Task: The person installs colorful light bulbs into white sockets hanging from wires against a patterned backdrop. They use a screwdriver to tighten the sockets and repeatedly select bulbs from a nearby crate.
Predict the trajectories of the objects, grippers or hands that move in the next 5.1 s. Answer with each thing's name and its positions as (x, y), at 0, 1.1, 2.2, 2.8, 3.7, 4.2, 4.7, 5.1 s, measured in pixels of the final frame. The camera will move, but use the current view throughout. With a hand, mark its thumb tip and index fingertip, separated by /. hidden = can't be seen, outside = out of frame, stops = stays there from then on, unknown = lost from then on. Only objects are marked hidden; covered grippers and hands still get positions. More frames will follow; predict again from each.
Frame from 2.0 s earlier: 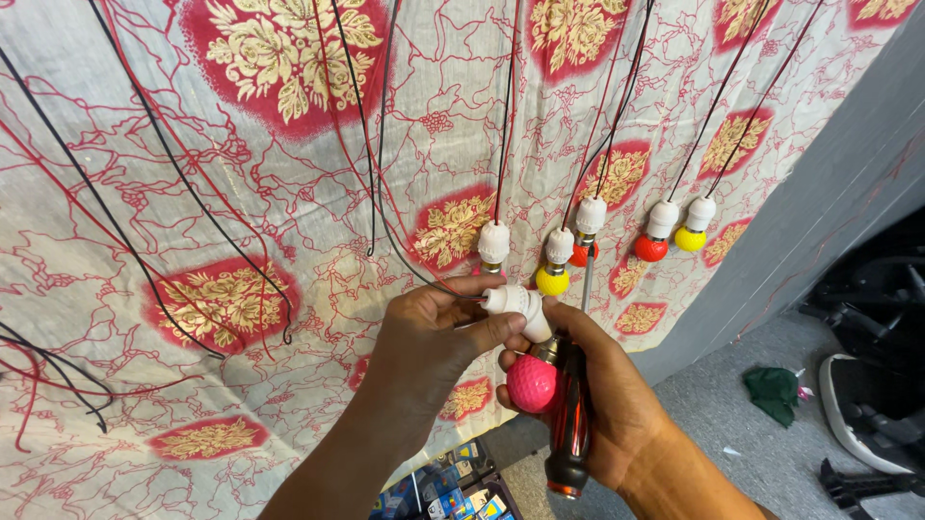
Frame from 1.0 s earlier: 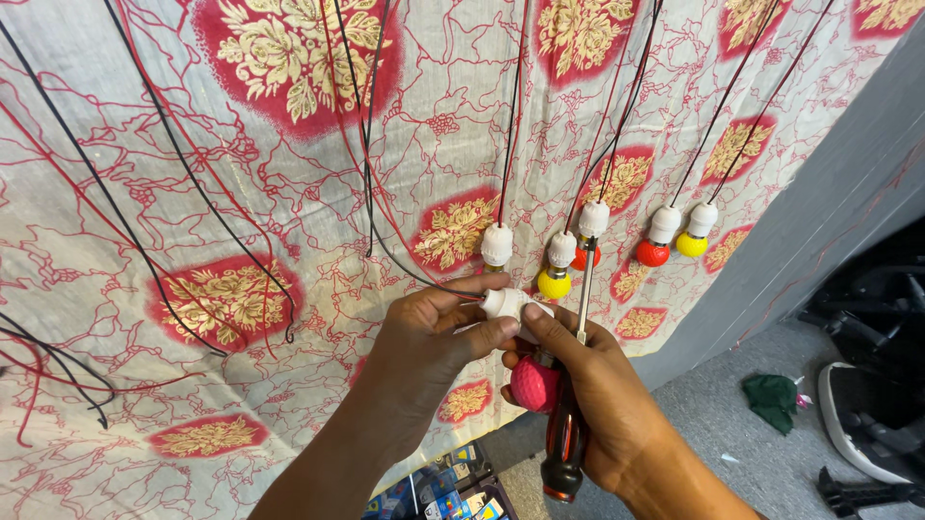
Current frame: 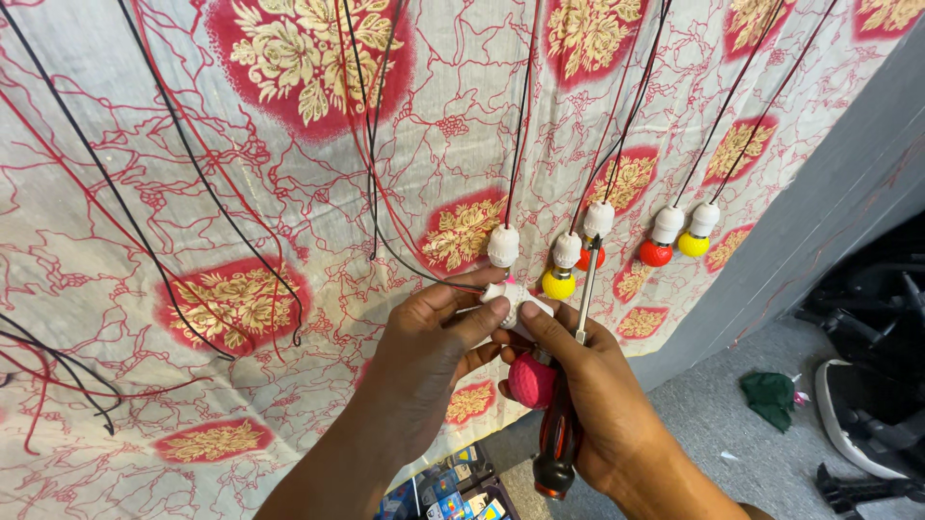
red and black screwdriver: (564, 393) (545, 424) (563, 436) (560, 444) (573, 441) (590, 438) (599, 431) (597, 412)
pink textured bulb: (532, 380) (511, 406) (528, 420) (528, 427) (530, 404) (544, 389) (538, 373) (538, 339)
white wired socket: (513, 302) (497, 322) (512, 335) (507, 348) (482, 316) (477, 310) (489, 308) (471, 290)
left hand: (498, 306)/(503, 284) (477, 327)/(492, 308) (483, 344)/(497, 331) (498, 350)/(511, 358) (445, 302)/(491, 315) (439, 297)/(479, 309) (455, 289)/(488, 304) (438, 280)/(472, 285)
right hand: (529, 308)/(514, 310) (512, 330)/(495, 328) (523, 345)/(512, 336) (531, 344)/(514, 367) (543, 348)/(533, 355) (560, 345)/(547, 355) (529, 380)/(544, 347) (572, 313)/(540, 307)

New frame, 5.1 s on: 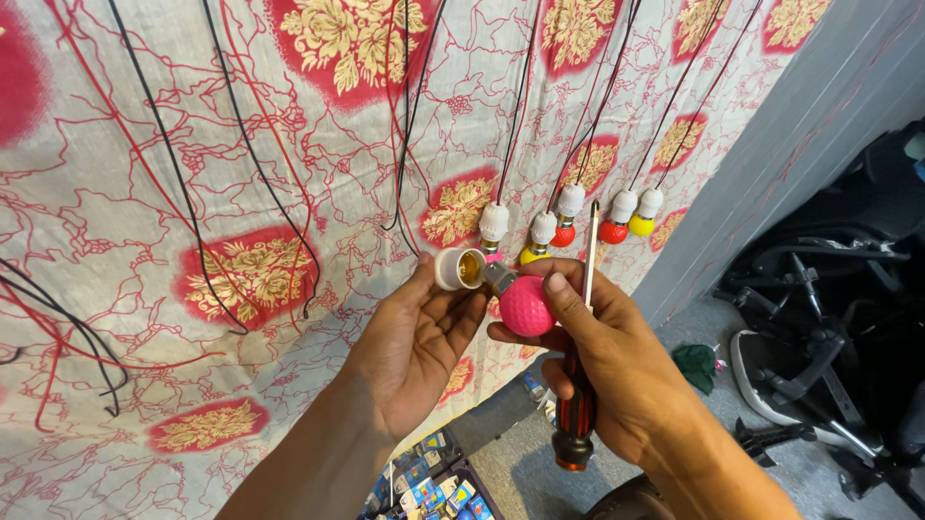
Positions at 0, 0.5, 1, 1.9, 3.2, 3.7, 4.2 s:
red and black screwdriver: (581, 361) (576, 331) (573, 316) (573, 316) (573, 314) (558, 326) (552, 336)
pink textured bulb: (526, 303) (522, 265) (523, 254) (526, 263) (538, 257) (521, 265) (525, 270)
white wired socket: (458, 269) (475, 244) (471, 229) (479, 246) (493, 235) (481, 237) (488, 234)
left hand: (428, 260)/(458, 264) (440, 239)/(469, 247) (462, 233)/(468, 232) (473, 253)/(471, 254) (486, 245)/(490, 244) (475, 242)/(480, 244) (484, 251)/(484, 238)
right hand: (556, 276)/(524, 277) (535, 269)/(520, 258) (533, 253)/(515, 247) (518, 274)/(510, 266) (527, 269)/(513, 259) (514, 273)/(502, 273) (543, 249)/(507, 287)

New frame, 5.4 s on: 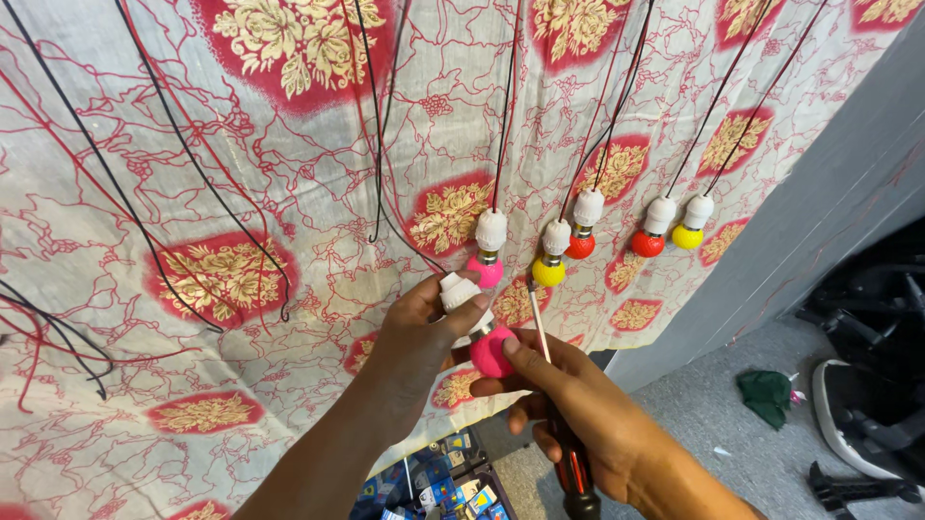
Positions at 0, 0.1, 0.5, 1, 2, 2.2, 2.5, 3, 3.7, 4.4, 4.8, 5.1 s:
red and black screwdriver: (561, 419) (563, 422) (556, 419) (575, 437) outside outside outside outside (515, 518) (503, 511) outside outside
pink textured bulb: (493, 351) (480, 358) (464, 357) (460, 310) (444, 342) (444, 342) (444, 342) hidden hidden hidden hidden hidden
white wired socket: (465, 300) (459, 307) (461, 313) (463, 285) (459, 282) (459, 282) hidden hidden hidden hidden hidden hidden
left hand: (482, 296)/(488, 283) (478, 309)/(477, 287) (483, 316)/(469, 302) (479, 312)/(474, 312) outside outside outside outside outside (472, 516)/(473, 513) outside/(469, 519) outside
right hand: (509, 338)/(494, 349) (503, 348)/(497, 352) (507, 357)/(500, 350) (531, 367)/(521, 366) outside outside outside outside (498, 516)/(500, 519) (483, 506)/(481, 504) outside outside

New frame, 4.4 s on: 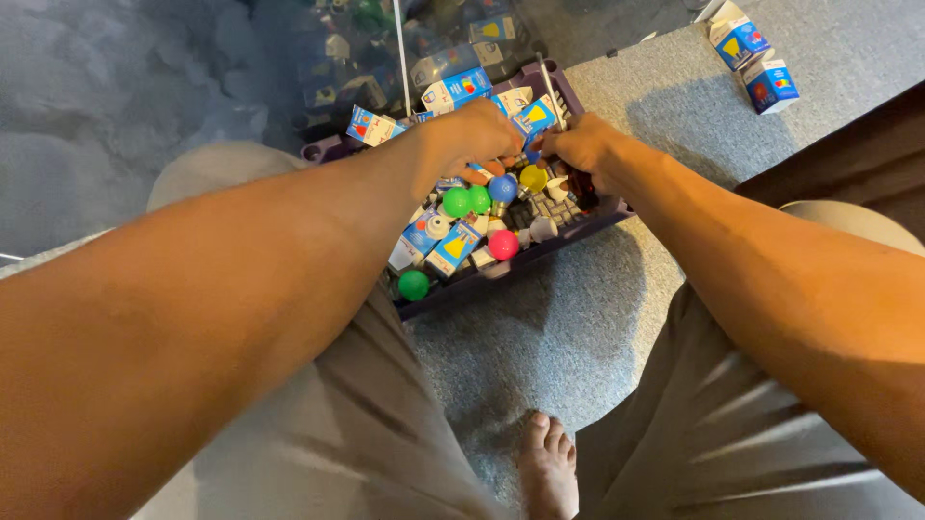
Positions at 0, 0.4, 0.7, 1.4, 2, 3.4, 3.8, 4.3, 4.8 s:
red and black screwdriver: (574, 162) (560, 225) (566, 227) (557, 216) (549, 216) (547, 225) (535, 227) (547, 195) (550, 202)
pink bulb: (503, 244) (503, 244) (526, 230) hidden hidden (543, 191) stops
white socket body with brass end: hidden hidden hidden hidden hidden hidden hidden (506, 204) (510, 186)
left hand: (518, 154)/(520, 154) (500, 173)/(509, 172) (511, 173)/(505, 176) (511, 172)/(507, 174) (512, 172)/(507, 171) (506, 183)/(507, 184) (506, 183)/(505, 181) (519, 197)/(503, 191) (505, 196)/(504, 188)
right hand: (538, 149)/(534, 148) (521, 234)/(515, 231) (519, 226)/(519, 220) (518, 214)/(524, 213) (523, 232)/(534, 225) (529, 238)/(513, 239) (526, 244)/(502, 240) (504, 179)/(506, 184) (504, 160)/(507, 185)

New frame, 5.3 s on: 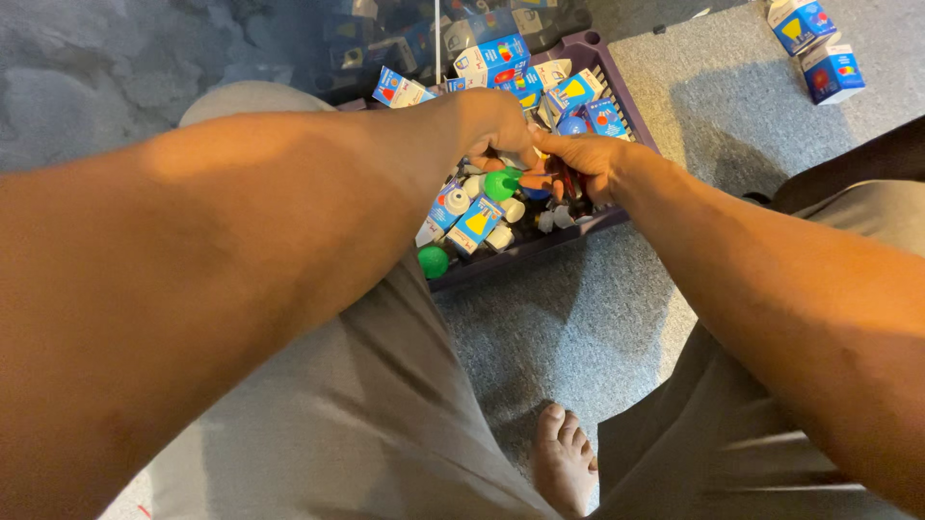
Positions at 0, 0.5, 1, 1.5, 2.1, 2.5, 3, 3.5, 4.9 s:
red and black screwdriver: (571, 182) (567, 188) (588, 177) (685, 69) hidden hidden hidden hidden hidden
blue bulb: (536, 189) (534, 184) (574, 151) hidden hidden hidden hidden hidden hidden
white socket body with brass end: (520, 159) (531, 139) (546, 110) (571, 61) hidden hidden hidden hidden hidden
left hand: (540, 172)/(526, 161) (535, 175)/(525, 167) (544, 172)/(520, 165) (593, 96)/(571, 49) unknown
right hand: (537, 130)/(538, 157) (538, 207)/(548, 168) (548, 155)/(554, 158) (594, 64)/(587, 71) unknown

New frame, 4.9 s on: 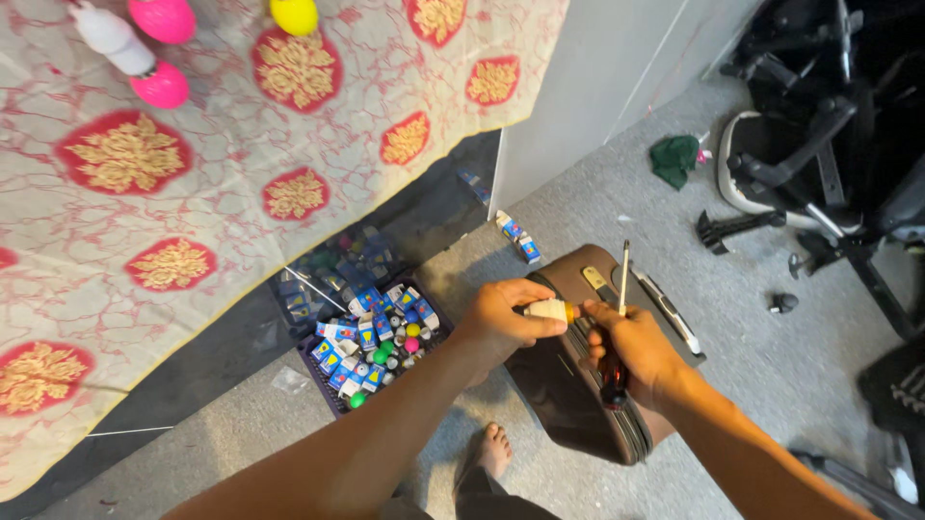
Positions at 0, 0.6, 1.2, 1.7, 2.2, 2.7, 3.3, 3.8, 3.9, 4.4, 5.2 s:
red and black screwdriver: (617, 344) (511, 288) (395, 264) (364, 253) (348, 274) (336, 283) (315, 215) (305, 202) (300, 187) (277, 150) (252, 134)
white socket body with brass end: (558, 311) (446, 260) (325, 225) (305, 221) (316, 241) (302, 248) (278, 188) (268, 172) (260, 156) (235, 107) (213, 98)
white socket cap: (538, 309) (426, 260) (300, 228) (269, 206) (237, 183) (262, 186) (243, 122) (229, 97) (220, 78) (181, 24) (152, 12)
left hand: (562, 327)/(557, 302) (444, 278)/(434, 246) (308, 247)/(312, 195) (250, 190)/(272, 238) (222, 193)/(260, 164) (243, 199)/(281, 173) outside outside outside outside outside
right hand: (589, 298)/(577, 313) (461, 251)/(448, 270) (326, 223)/(335, 226) (290, 240)/(315, 213) (304, 213)/(311, 214) (299, 189)/(299, 211) (258, 118)/(253, 148) (242, 95)/(245, 125) (233, 78)/(242, 107) (173, 7)/(211, 39) outside/(177, 6)

